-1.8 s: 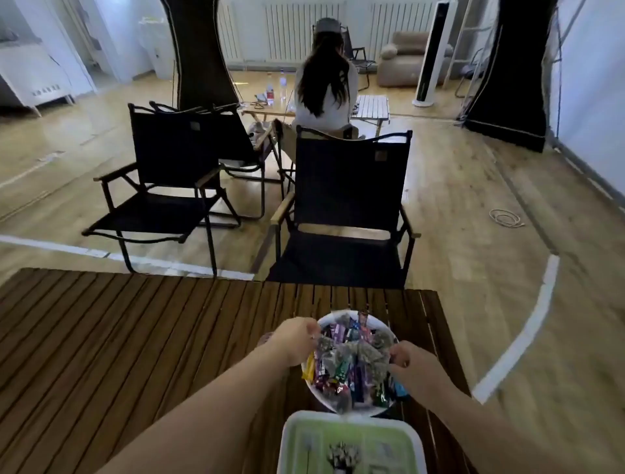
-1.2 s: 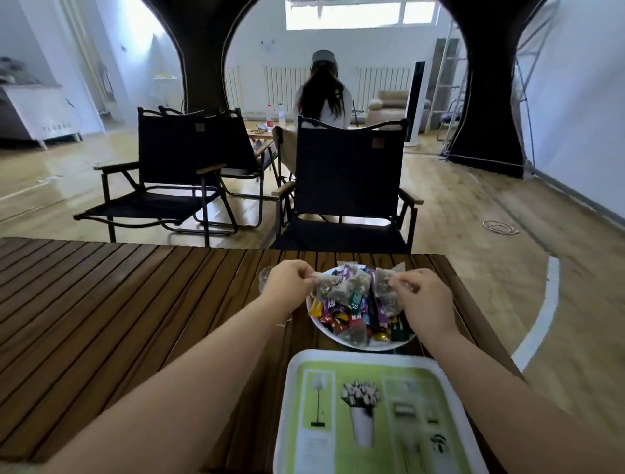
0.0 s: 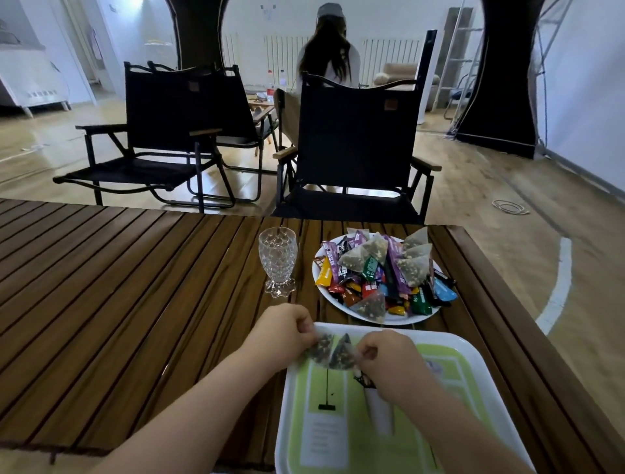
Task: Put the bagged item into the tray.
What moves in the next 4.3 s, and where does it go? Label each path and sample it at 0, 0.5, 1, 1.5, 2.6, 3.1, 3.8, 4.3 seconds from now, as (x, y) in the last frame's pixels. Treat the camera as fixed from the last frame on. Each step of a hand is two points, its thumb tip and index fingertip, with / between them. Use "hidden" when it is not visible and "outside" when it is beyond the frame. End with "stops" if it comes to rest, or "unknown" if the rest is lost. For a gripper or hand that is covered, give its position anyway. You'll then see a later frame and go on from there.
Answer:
pyramid tea bag: (353, 258) (353, 258) (356, 257) (357, 286) (366, 351) (367, 355) stops
pyramid tea bag: (370, 307) (370, 307) (370, 310) (418, 333) (397, 352) (398, 356) (396, 358) (389, 360)
left hand: (312, 332)/(309, 336) (308, 356)/(310, 337) (351, 273)/(361, 265) (356, 282)/(363, 277) (362, 353)/(365, 329) (364, 353)/(366, 340) (367, 347)/(371, 340) (361, 331)/(361, 336)
right hand: (351, 349)/(355, 358) (363, 352)/(350, 345) (383, 311)/(374, 306) (432, 326)/(423, 323) (420, 338)/(402, 331) (410, 352)/(400, 338) (400, 364)/(394, 338) (402, 360)/(394, 352)

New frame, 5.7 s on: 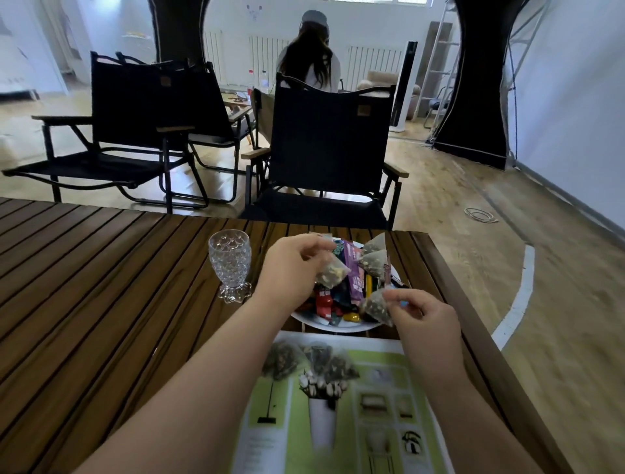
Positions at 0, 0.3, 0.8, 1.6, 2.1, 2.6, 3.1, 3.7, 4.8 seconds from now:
pyramid tea bag: (286, 358) (286, 358) (286, 358) (286, 358) (284, 362) (283, 363) (282, 357) (276, 367) (283, 363)
pyramid tea bag: (331, 271) (323, 308) (339, 334) (354, 357) stops
pyramid tea bag: (377, 307) (375, 359) (359, 360) (380, 373) (374, 371) (373, 370) (376, 370) (374, 371) (370, 371)
left hand: (324, 254)/(336, 245) (317, 290)/(319, 282) (335, 318)/(344, 311) (313, 298)/(323, 296) (273, 388)/(266, 332) (266, 359)/(268, 336) (290, 372)/(287, 338) (281, 350)/(287, 359) (278, 381)/(282, 342)
right hand: (387, 300)/(380, 293) (382, 347)/(373, 345) (370, 327)/(366, 319) (400, 369)/(397, 376) (390, 374)/(390, 377) (385, 378)/(388, 376) (397, 378)/(394, 372) (389, 376)/(389, 372) (386, 381)/(387, 373)

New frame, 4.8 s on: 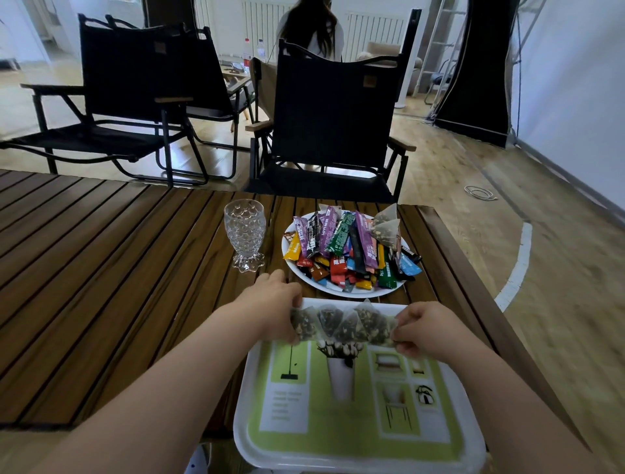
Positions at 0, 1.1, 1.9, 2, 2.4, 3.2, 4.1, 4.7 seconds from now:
pyramid tea bag: (386, 232) (385, 230) (404, 329) stops
pyramid tea bag: (387, 215) (387, 215) (387, 215) (387, 215) (388, 220) (437, 292) (423, 326) (420, 326)
pyramid tea bag: hidden hidden hidden hidden (338, 213) (340, 224) (352, 243) (342, 274)
left hand: (297, 341)/(299, 305) (273, 248)/(280, 251) (317, 236)/(326, 236) (327, 212)/(339, 210) (337, 205)/(332, 215) (331, 211)/(339, 212) (353, 230)/(359, 235) (339, 261)/(348, 266)
right hand: (399, 340)/(400, 333) (391, 229)/(402, 222) (413, 327)/(410, 330) (423, 320)/(414, 321) (397, 213)/(389, 206) (443, 280)/(439, 269) (433, 317)/(429, 312) (419, 318)/(419, 316)

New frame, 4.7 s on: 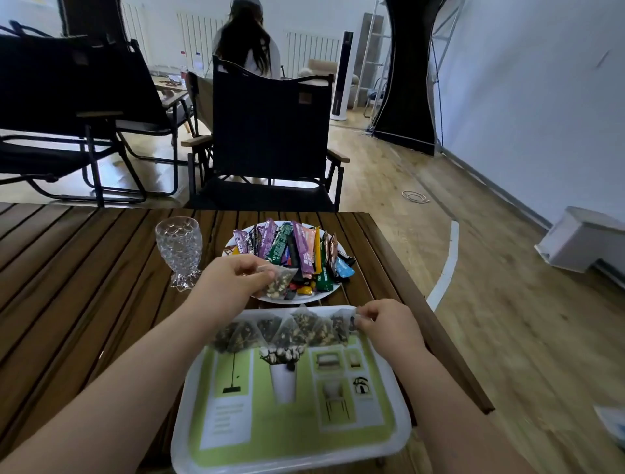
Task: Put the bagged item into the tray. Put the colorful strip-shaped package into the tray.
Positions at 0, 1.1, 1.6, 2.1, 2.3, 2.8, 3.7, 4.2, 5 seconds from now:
pyramid tea bag: (355, 323) (351, 334) stops
pyramid tea bag: (277, 281) (217, 329) (216, 322) stops
bunch of colorful stick packets: (280, 244) (280, 244) (280, 244) (297, 247) (288, 243) (244, 210) (207, 303) (195, 319) (153, 298)
pink stick packet: hidden hidden hidden hidden hidden hidden (218, 285) (211, 300) (233, 357)
yellow stick packet: hidden hidden hidden hidden hidden hidden (236, 315) (220, 347) (184, 303)
left hand: (273, 270)/(281, 274) (217, 308)/(219, 313) (208, 282)/(222, 277) (314, 242)/(257, 213) (301, 257)/(257, 216) (259, 223)/(237, 199) (230, 317)/(230, 281) (220, 334)/(226, 305) (180, 303)/(169, 276)
right hand: (354, 315)/(355, 313) (321, 295)/(317, 299) (329, 300)/(324, 304) (340, 297)/(333, 299) (336, 294)/(330, 295) (336, 293)/(330, 297) (255, 263)/(255, 266) (249, 278)/(245, 286) (288, 291)/(282, 298)

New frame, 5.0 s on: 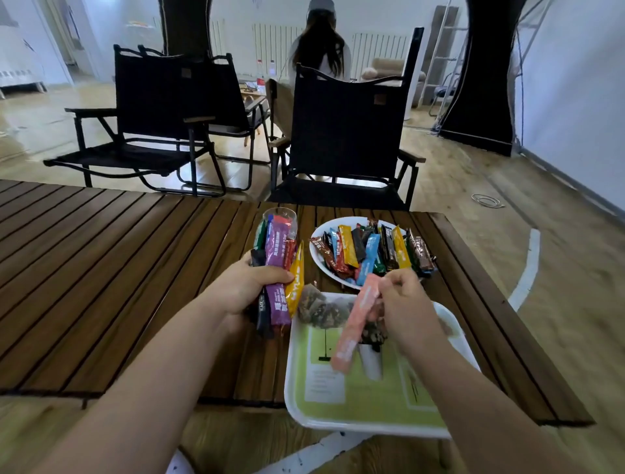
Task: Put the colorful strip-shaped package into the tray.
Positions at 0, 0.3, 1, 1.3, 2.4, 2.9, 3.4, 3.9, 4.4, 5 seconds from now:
bunch of colorful stick packets: (275, 272) (266, 271) (292, 288) (303, 298) (321, 300) (281, 268) (274, 271) (275, 272) (300, 284) (269, 268)
pink stick packet: (355, 323) (306, 365) (313, 371) stops
yellow stick packet: (295, 280) (279, 277) (298, 293) (316, 306) (397, 280) (378, 362) (370, 351) (357, 355) (345, 324) (343, 367)
red stick packet: (289, 256) (279, 254) (310, 265) (324, 280) (348, 281) (297, 257) (291, 263) (291, 261) (321, 261) (287, 259)
left hand: (295, 278)/(282, 256) (287, 273)/(270, 255) (309, 299)/(301, 273) (323, 315)/(313, 274) (345, 318)/(328, 283) (301, 269)/(286, 258) (294, 267)/(275, 259) (294, 268)/(277, 260) (325, 285)/(306, 265) (291, 267)/(268, 249)
right hand: (383, 277)/(379, 283) (325, 342)/(325, 342) (349, 272)/(343, 293) (347, 279)/(339, 302) (390, 269)/(381, 270) (382, 354)/(382, 343) (382, 371)/(378, 354) (352, 357)/(363, 356) (332, 326)/(322, 318) (335, 359)/(339, 362)

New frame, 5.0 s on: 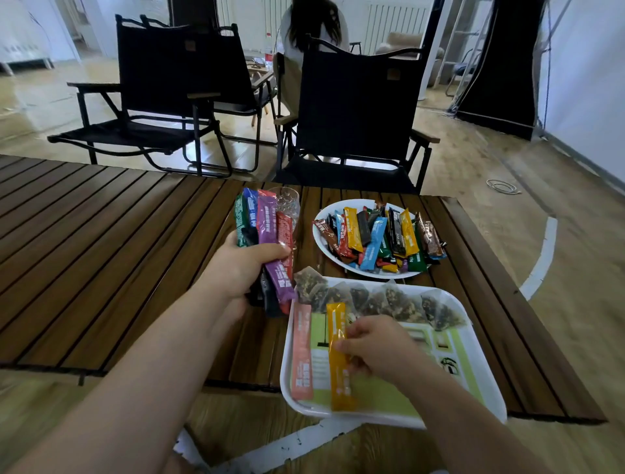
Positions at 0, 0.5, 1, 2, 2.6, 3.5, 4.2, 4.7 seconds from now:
bunch of colorful stick packets: (266, 249) (288, 265) (315, 287) (287, 257) (285, 260) (315, 290) (310, 276) (287, 268)
yellow stick packet: (339, 356) (322, 362) stops
red stick packet: (285, 239) (308, 265) (335, 300) (334, 308) (362, 354) (340, 363) stops
purple stick packet: hidden hidden hidden (306, 238) (302, 243) (343, 293) (353, 336) (361, 363)
left hand: (290, 249)/(267, 229) (310, 275)/(299, 242) (335, 306)/(333, 267) (312, 251)/(304, 248) (305, 256)/(299, 249) (335, 308)/(340, 290) (327, 303)/(325, 255) (313, 273)/(295, 250)
right hand: (335, 345)/(339, 348) (332, 301)/(335, 317) (353, 276)/(351, 281) (338, 322)/(334, 317) (357, 325)/(362, 337) (366, 277)/(366, 280) (353, 335)/(350, 331) (363, 361)/(369, 369)

